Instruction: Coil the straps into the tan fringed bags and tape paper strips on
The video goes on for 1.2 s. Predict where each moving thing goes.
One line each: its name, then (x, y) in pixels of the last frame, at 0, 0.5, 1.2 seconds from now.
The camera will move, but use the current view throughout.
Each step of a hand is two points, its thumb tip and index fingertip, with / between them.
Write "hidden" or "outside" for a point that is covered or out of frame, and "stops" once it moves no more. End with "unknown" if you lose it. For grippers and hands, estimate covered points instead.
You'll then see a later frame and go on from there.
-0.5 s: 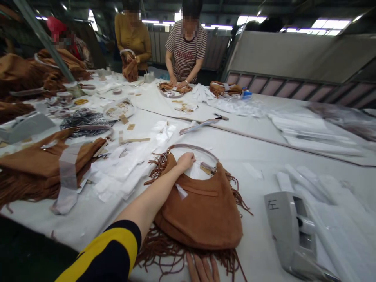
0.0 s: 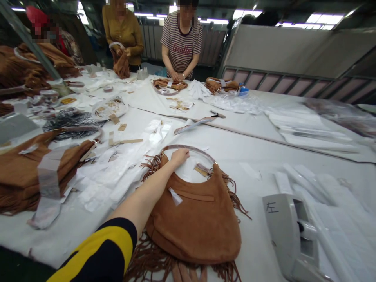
long translucent white paper strip: (185, 171) outside outside
left hand: (188, 155)/(188, 155) (171, 182)/(171, 168) (144, 256)/(153, 236)

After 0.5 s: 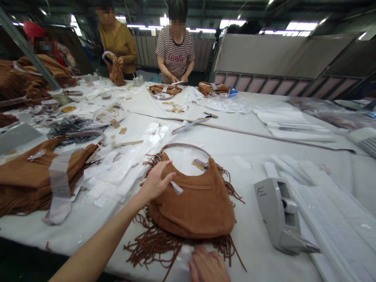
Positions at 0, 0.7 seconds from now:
left hand: (173, 172)/(172, 161) (153, 240)/(160, 222)
right hand: (196, 260)/(192, 251) (213, 237)/(232, 222)

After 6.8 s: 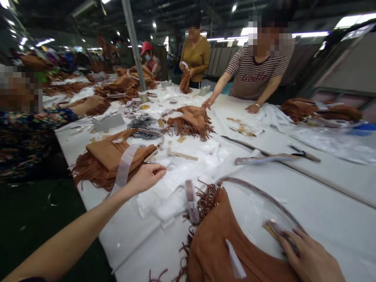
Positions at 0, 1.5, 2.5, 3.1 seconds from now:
tan fringed bag: (226, 255) outside (245, 249) (260, 262)
coiled wrapped strap: (192, 201) (280, 244) (260, 210) (255, 209)
left hand: (165, 171)/(166, 171) (276, 220)/(271, 226) (254, 189)/(248, 193) (259, 198)/(258, 196)
right hand: (287, 243)/(283, 234) (303, 245)/(295, 236) (273, 207)/(276, 210) (295, 203)/(294, 199)

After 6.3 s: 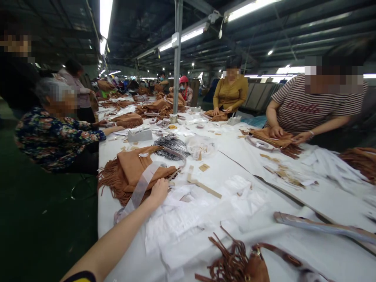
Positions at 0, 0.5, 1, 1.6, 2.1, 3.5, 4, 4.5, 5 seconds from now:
short cardboard strip: (172, 183) (176, 184) (216, 196) (265, 281) outside hidden outside outside outside
left hand: (164, 185)/(167, 184) (166, 180)/(166, 183) (199, 205)/(197, 211) (259, 271)/(252, 251) (212, 222)/(206, 205) outside outside outside outside

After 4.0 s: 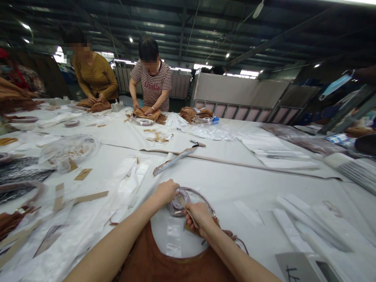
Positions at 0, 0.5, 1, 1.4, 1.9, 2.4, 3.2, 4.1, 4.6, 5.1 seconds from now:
short cardboard strip: (189, 211) (181, 198) (176, 191) (177, 193) (176, 187) (173, 185) (185, 181) (183, 183) (184, 182) (181, 184)
left hand: (177, 192)/(177, 190) (177, 193)/(179, 191) (177, 192)/(175, 187) (175, 194)/(175, 189) (174, 188)/(173, 189) (168, 183)/(170, 184) (181, 183)/(184, 182) (183, 187)/(181, 187) (182, 181)/(180, 185) (182, 181)/(182, 182)
right hand: (185, 206)/(184, 212) (177, 197)/(178, 206) (180, 195)/(177, 199) (188, 203)/(180, 199) (179, 194)/(177, 187) (181, 193)/(179, 189) (183, 188)/(183, 188) (206, 179)/(205, 174) (183, 192)/(181, 188) (182, 192)/(180, 185)

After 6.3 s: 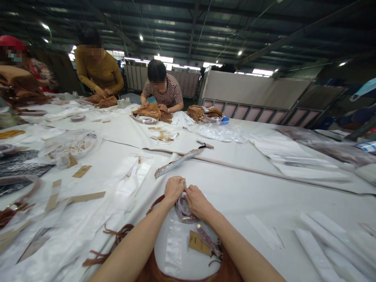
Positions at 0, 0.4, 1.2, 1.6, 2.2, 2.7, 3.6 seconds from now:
left hand: (183, 181)/(184, 185) (183, 181)/(184, 187) (184, 182)/(186, 189) (184, 188)/(187, 191) (181, 195)/(183, 198) (181, 196)/(183, 198) unknown

